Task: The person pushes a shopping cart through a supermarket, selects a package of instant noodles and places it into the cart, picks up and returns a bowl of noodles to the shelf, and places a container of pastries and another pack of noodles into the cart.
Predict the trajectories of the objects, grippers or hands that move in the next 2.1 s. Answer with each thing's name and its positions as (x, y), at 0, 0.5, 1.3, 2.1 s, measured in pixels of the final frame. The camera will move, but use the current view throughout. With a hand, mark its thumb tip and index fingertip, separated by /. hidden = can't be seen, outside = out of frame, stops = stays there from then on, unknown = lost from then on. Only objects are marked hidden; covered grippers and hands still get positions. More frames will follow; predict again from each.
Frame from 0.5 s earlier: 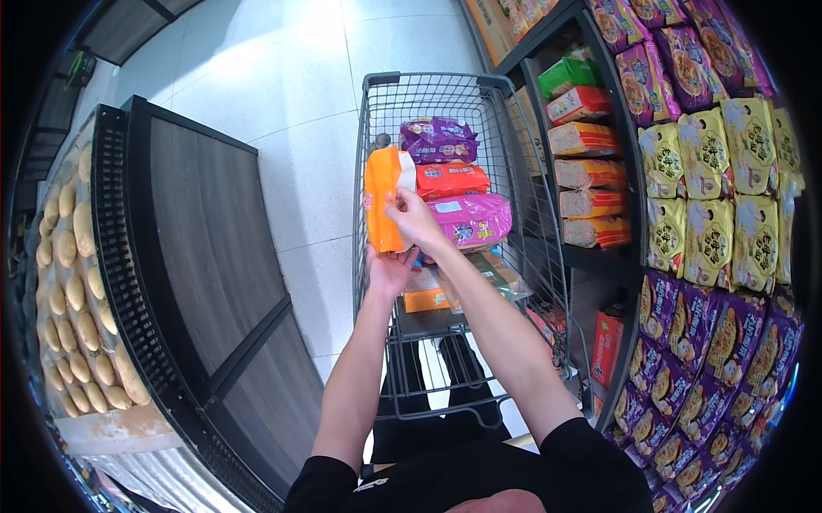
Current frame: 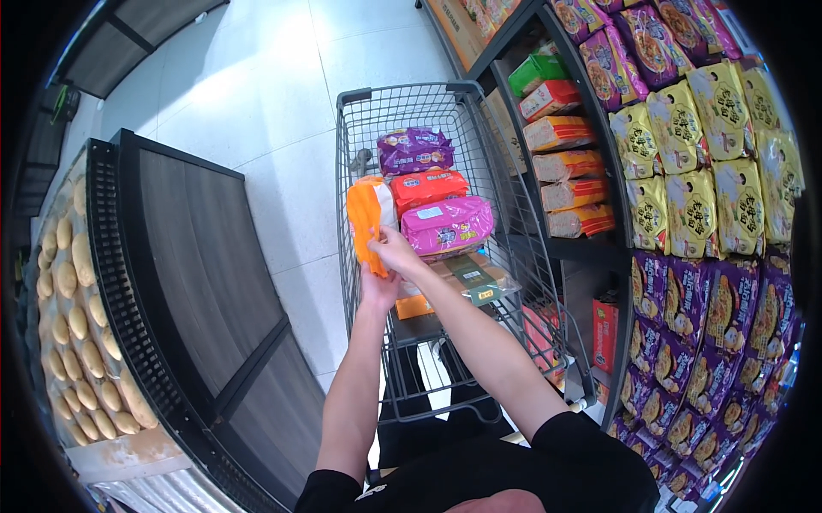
orange and white noodle pack: (371, 222) (408, 273) outside outside
grey wire shopping cart: (434, 246) (434, 246) (493, 312) (468, 255)
left hand: (364, 259)/(381, 250) (382, 265)/(398, 264) (414, 418)/(396, 421) (390, 365)/(374, 368)
right hand: (371, 243)/(372, 235) (417, 259)/(411, 245) (543, 380)/(543, 379) (541, 324)/(540, 318)

